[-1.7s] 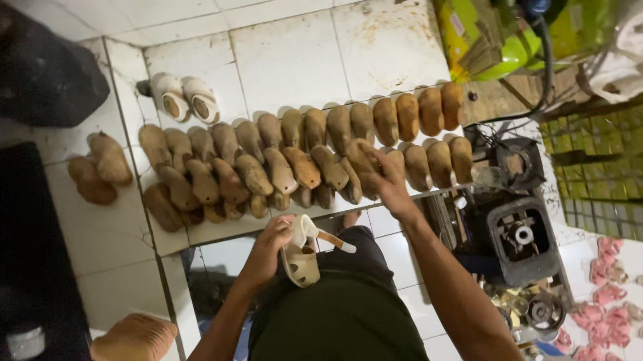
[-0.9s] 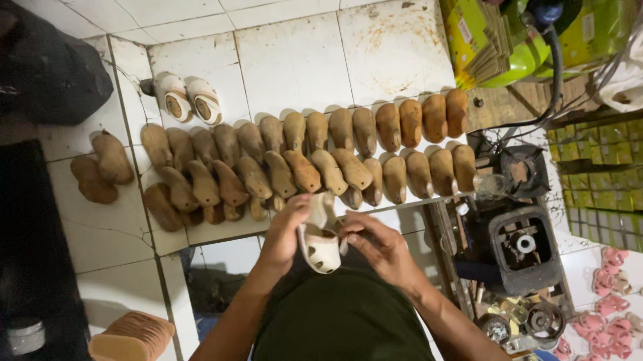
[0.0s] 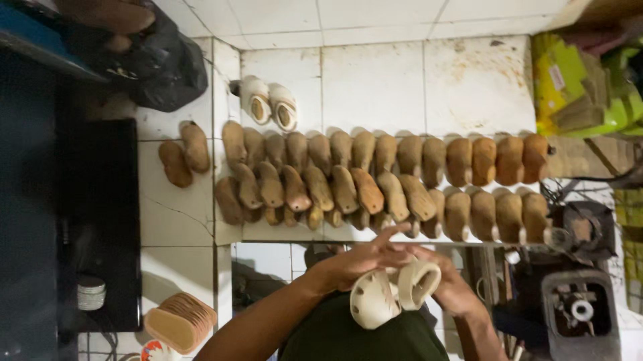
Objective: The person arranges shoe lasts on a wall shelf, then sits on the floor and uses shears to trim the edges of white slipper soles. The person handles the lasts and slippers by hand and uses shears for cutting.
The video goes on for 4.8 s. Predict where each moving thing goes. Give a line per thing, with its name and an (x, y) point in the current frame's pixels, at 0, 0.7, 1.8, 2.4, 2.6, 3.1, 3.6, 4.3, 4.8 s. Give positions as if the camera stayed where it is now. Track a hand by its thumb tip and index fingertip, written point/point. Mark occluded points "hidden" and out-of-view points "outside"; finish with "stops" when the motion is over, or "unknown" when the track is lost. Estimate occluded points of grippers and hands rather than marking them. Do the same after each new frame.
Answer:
cream child's sandal: (390, 293) (420, 284) outside hidden hidden hidden hidden hidden hidden
cream child's sandal: (255, 100) (252, 94) outside outside (407, 333) (388, 311) (368, 289) (393, 272) (434, 254)
pale wooden shoe last: (257, 107) hidden (444, 338) (417, 341) (399, 304) (396, 296) (442, 260) (442, 197) (445, 199)
left hand: (392, 272)/(409, 230) (259, 93)/(250, 90) (460, 320)/(463, 327) (420, 309)/(425, 314) (391, 274)/(398, 285) (381, 274)/(388, 275) (354, 247)/(368, 258) (353, 227)/(388, 238) (389, 199)/(424, 219)
right hand: (413, 272)/(405, 248) (446, 300)/(441, 284) outside (435, 358)/(440, 347) (422, 356)/(426, 353) (404, 317)/(407, 320) (471, 265)/(449, 248) (428, 216)/(441, 199) (451, 273)/(448, 256)

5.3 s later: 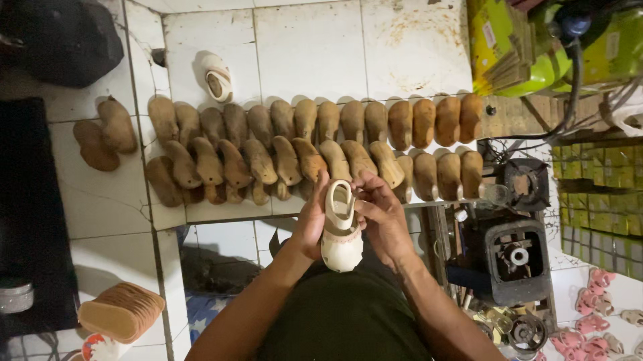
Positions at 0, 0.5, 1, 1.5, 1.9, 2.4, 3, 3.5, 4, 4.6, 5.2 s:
cream child's sandal: (341, 228) (332, 223) (364, 212) (387, 272) outside hidden hidden hidden hidden hidden hidden
cream child's sandal: (216, 77) (216, 77) (216, 73) (285, 96) (357, 169) (386, 301) (366, 306) (342, 272) (339, 262) (375, 258) (355, 256)
wooden shoe last: (215, 85) (215, 85) (245, 89) (280, 94) (331, 176) (397, 283) (373, 288) (351, 251) (345, 244) (445, 261) (411, 161)
left hand: (318, 170)/(353, 187) (319, 163)/(350, 184) (240, 77)/(212, 62) (280, 68)/(278, 60) (366, 135)/(384, 129) (397, 263)/(401, 276) (368, 270)/(371, 266) (355, 242)/(355, 240) (358, 249)/(352, 234) (377, 225)/(379, 225) (338, 243)/(347, 232)
right hand: (360, 205)/(364, 180) (344, 189)/(336, 181) (386, 219)/(379, 207) (413, 290)/(408, 276) outside (474, 351)/(475, 337) (377, 327)/(383, 316) (355, 293)/(367, 276) (360, 270)/(362, 260) (468, 278)/(456, 249) (408, 178)/(411, 159)

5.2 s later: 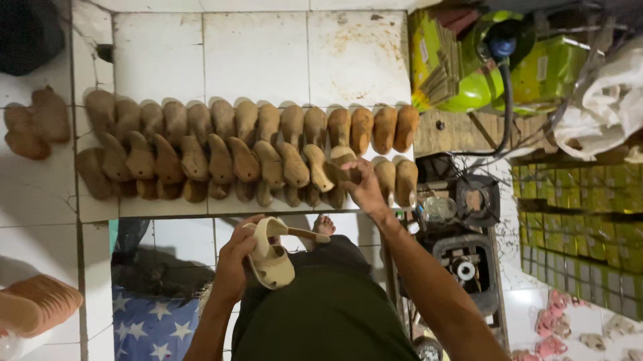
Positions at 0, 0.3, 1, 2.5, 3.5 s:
cream child's sandal: (270, 255) (262, 253) (299, 234) (253, 238) (300, 296)
left hand: (251, 240)/(264, 230) (241, 240)/(256, 220) (296, 212)/(303, 204) (236, 203)/(268, 197) (296, 252)/(336, 263)
right hand: (341, 183)/(345, 165) (331, 178)/(338, 161) (322, 237)/(351, 188) (291, 257)/(294, 241) (339, 309)/(342, 293)

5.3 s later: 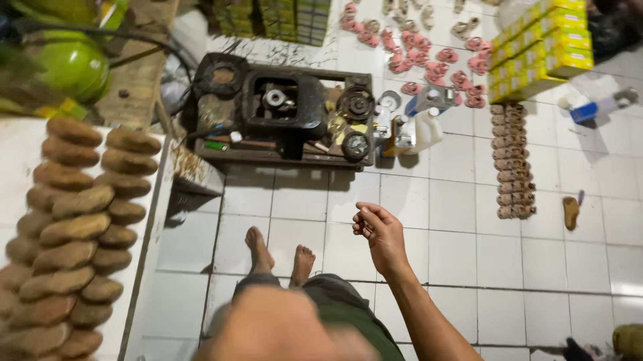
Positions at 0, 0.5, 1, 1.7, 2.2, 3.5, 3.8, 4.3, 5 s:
blue star-patterned cushion: hidden hidden hidden outside outside outside outside (281, 271) (319, 286)
right hand: (365, 211)/(357, 207) (310, 236)/(304, 232) (265, 195)/(257, 190) (183, 225)/(187, 230) (232, 296)/(237, 293) outside outside (292, 315)/(283, 309) outside

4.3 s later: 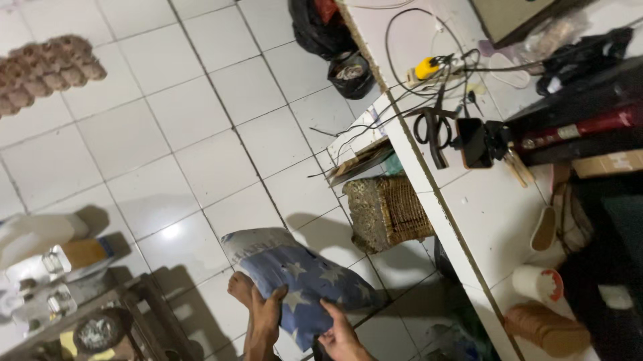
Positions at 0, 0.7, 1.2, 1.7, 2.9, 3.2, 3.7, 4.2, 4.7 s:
blue star-patterned cushion: (299, 284) (300, 228) stops
black-handled shears: (434, 118) (434, 118) (434, 118) (434, 118) (420, 150) (400, 162) (267, 184) (109, 308) (100, 266)
dark metal pincers: (434, 138) (434, 138) (434, 138) (431, 135) (488, 195) (488, 195) hidden hidden hidden
left hand: (285, 286)/(267, 278) (278, 263)/(282, 261) (305, 240)/(308, 238) (372, 177)/(371, 176) (421, 165)/(403, 150) (394, 185)/(392, 166) (278, 193)/(269, 163) (123, 335)/(114, 274) (134, 301)/(144, 279)
right hand: (323, 297)/(323, 306) (342, 239)/(342, 233) (409, 185)/(423, 179) (424, 141)/(433, 139) (482, 208)/(496, 205) (413, 193)/(402, 197) (286, 167)/(272, 182) (165, 287)/(171, 300) (113, 276)/(107, 277)

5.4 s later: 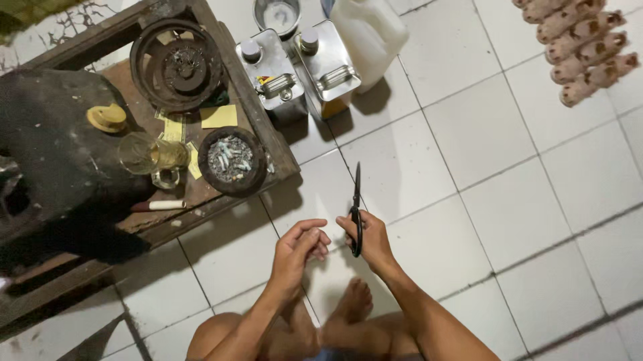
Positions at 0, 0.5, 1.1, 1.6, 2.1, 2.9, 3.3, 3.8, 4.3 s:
black-handled shears: (357, 216) (380, 213) (397, 281) (405, 309) outside (474, 333) stops
left hand: (316, 231)/(326, 224) (356, 218)/(348, 230) (311, 277)/(311, 277) (282, 295)/(282, 283) (320, 276)/(320, 261) (407, 315)/(405, 313) outside outside outside
right hand: (339, 218)/(344, 227) (368, 212)/(368, 222) (386, 272)/(388, 277) (396, 298)/(390, 299) outside (469, 329)/(473, 332) outside outside outside

